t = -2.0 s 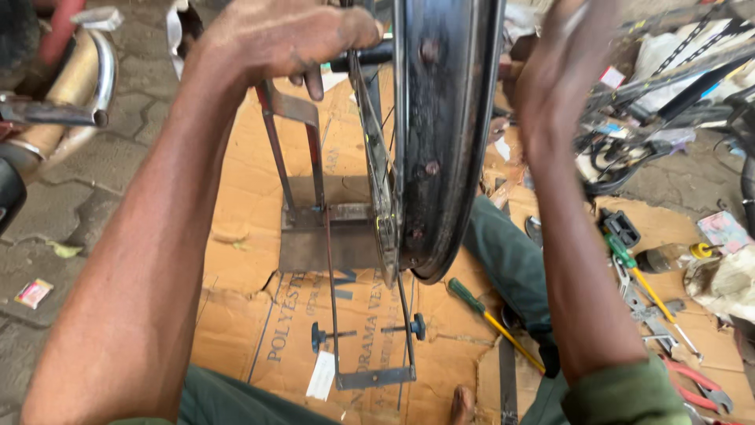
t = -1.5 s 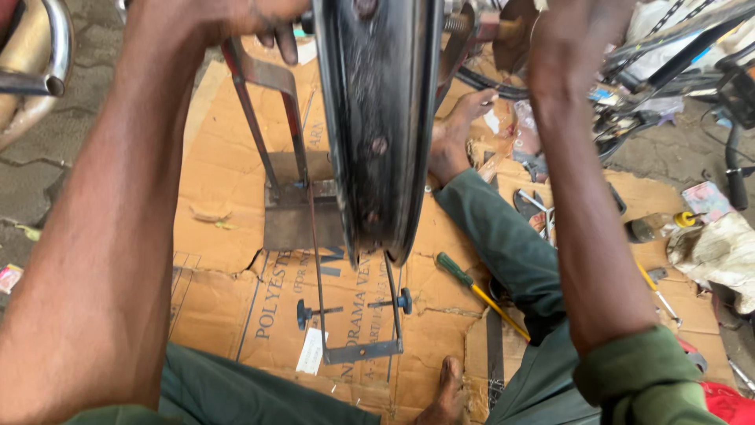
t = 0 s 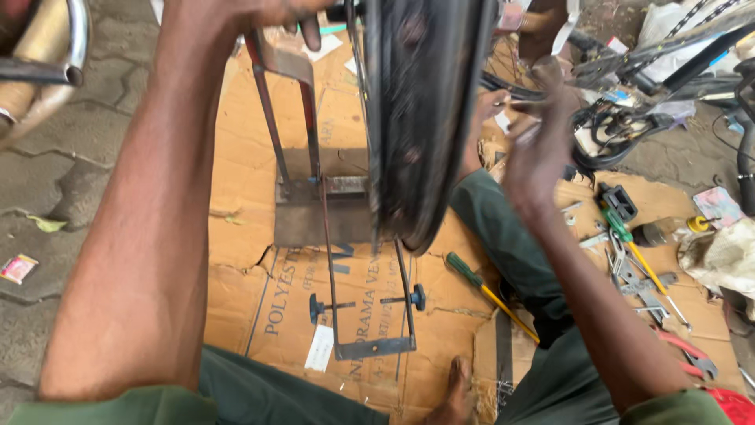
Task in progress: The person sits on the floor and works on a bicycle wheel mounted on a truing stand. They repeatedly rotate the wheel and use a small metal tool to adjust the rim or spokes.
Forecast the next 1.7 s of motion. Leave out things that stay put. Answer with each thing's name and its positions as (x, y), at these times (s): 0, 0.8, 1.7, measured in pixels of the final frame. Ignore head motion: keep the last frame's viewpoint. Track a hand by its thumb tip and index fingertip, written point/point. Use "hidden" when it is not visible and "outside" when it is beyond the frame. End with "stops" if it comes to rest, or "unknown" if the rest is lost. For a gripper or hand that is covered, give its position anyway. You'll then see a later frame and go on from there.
right hand: (537, 105)/(546, 47) (560, 60)/outside (588, 28)/outside

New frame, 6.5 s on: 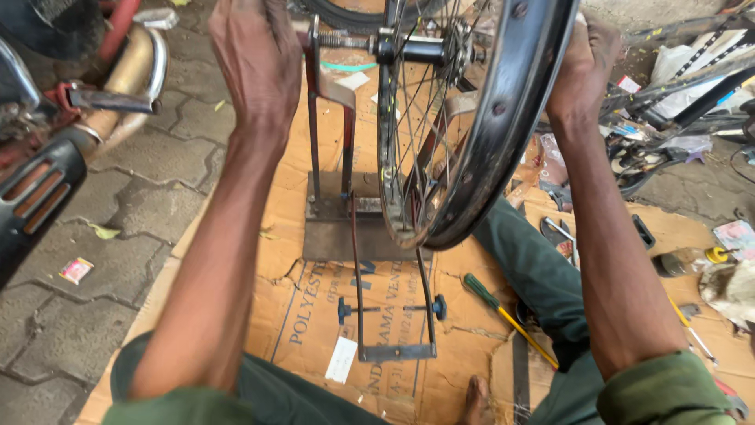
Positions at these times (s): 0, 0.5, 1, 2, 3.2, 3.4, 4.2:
black-rimmed spoked bicycle wheel: (460, 89) (460, 89) (460, 89) (460, 89) (449, 119) stops
hinged metal gauge arm with blue knobs: (394, 316) (391, 298) (401, 263) (399, 249) (406, 251) stops
large scalloped metal clamp knob: (578, 35) hidden hidden hidden (556, 64) stops
large scalloped metal clamp knob: (245, 29) hidden hidden hidden (250, 48) stops
left hand: outside/(267, 2) (330, 256)/(369, 275) (334, 219)/(368, 224) (383, 259)/(339, 194) (343, 276)/(405, 212) (344, 275)/(408, 217) (374, 273)/(395, 220)

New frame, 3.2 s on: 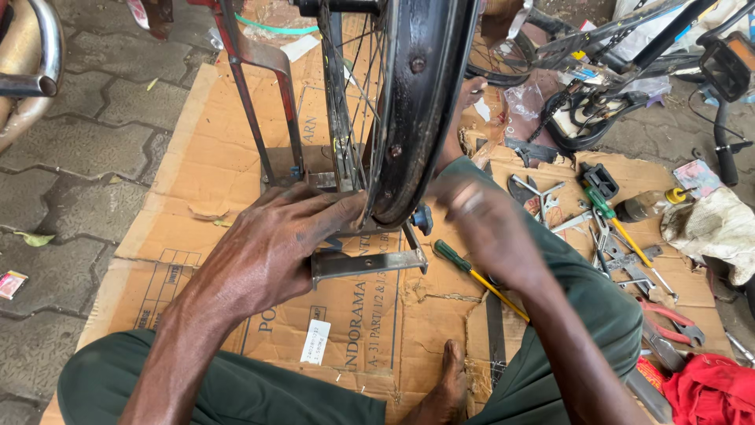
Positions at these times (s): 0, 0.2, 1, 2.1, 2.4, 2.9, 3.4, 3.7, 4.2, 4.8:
black-rimmed spoked bicycle wheel: (399, 89) (405, 89) (400, 89) (398, 118) (398, 118) (398, 118) (398, 118) (398, 118) (398, 118) (398, 136)
hinged metal gauge arm with blue knobs: (366, 238) (368, 242) (366, 239) (372, 231) (364, 236) (327, 222) (368, 242) (396, 256) (360, 251) (372, 243)
round silver spoke wrench: hidden hidden hidden hidden hidden hidden hidden hidden (630, 246) (438, 292)
left hand: (303, 271)/(363, 196) (303, 269)/(367, 201) (335, 264)/(353, 206) (351, 245)/(360, 203) (334, 252)/(325, 228) (290, 272)/(291, 244) unknown
right hand: (490, 189)/(450, 201) (481, 184)/(452, 211) (480, 201)/(448, 203) (376, 162)/(378, 162) (382, 167)/(389, 167) outside (584, 269)/(586, 262) (561, 240)/(567, 234) (646, 260)/(636, 222) (454, 309)/(438, 250)

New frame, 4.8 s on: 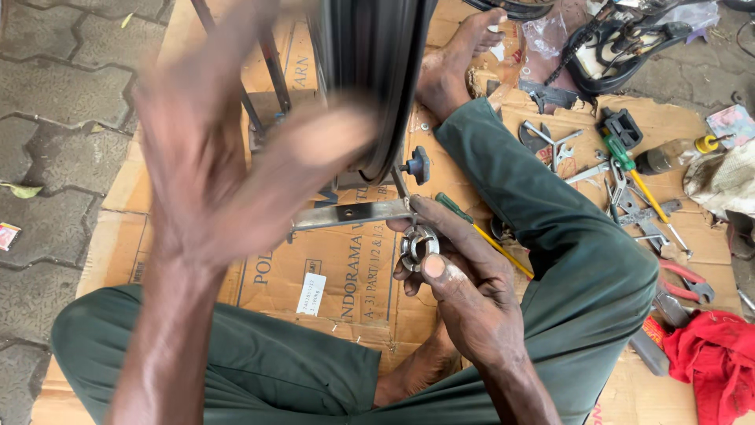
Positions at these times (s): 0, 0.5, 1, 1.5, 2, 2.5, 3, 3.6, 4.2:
black-rimmed spoked bicycle wheel: (368, 71) (358, 76) (337, 69) (342, 60) (340, 65) (323, 59) (324, 47) (318, 47) (312, 51)
left hand: (325, 88)/(285, 94) (261, 126)/(264, 73) (263, 84)/(259, 100) (322, 88)/(280, 159) (222, 59)/(254, 132) (205, 80)/(266, 85) (362, 151)/(355, 142) (366, 165)/(344, 154) (345, 195)/(329, 161)

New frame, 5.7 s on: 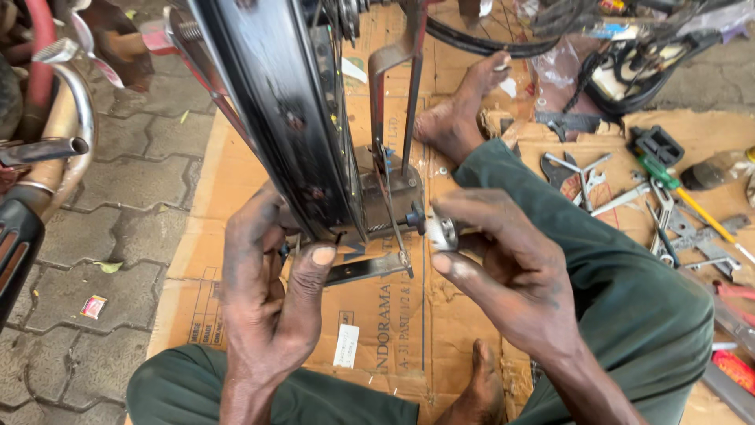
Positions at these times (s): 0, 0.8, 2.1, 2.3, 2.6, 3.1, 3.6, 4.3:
black-rimmed spoked bicycle wheel: (283, 100) (317, 130) (279, 76) (283, 78) (285, 83) (307, 82) (297, 76) (311, 84)
round silver spoke wrench: (441, 231) (386, 175) hidden hidden hidden hidden hidden hidden
left hand: (325, 253)/(296, 202) (326, 248)/(303, 186) (276, 170)/(245, 69) (283, 158)/(207, 46) (258, 119)/(146, 8) outside outside/(296, 23) (384, 143)/(220, 32)
right hand: (440, 267)/(445, 207) (385, 206)/(418, 126) (311, 88)/(288, 36) (311, 40)/(284, 36) outside outside outside (317, 16)/outside

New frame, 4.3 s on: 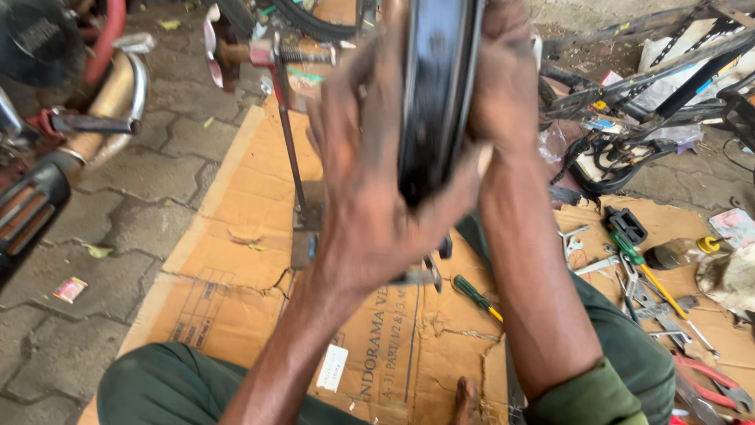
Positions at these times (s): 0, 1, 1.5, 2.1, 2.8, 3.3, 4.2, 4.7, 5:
black-rimmed spoked bicycle wheel: (434, 100) (434, 86) (431, 105) (429, 94) (428, 119) (427, 109) (438, 108) (453, 95) (453, 86)
left hand: (470, 159)/(387, 47) (472, 92)/outside outside/(424, 41) outside/(441, 5) (391, 4)/(407, 62) outside/(370, 33) (464, 159)/(394, 50) (462, 151)/(413, 24) (474, 152)/(419, 24)
right hand: (432, 52)/outside (435, 36)/(439, 30) (446, 35)/(459, 14) (410, 52)/outside (418, 71)/(432, 51) outside (468, 44)/(506, 13) (467, 47)/(472, 32) (466, 45)/(471, 9)

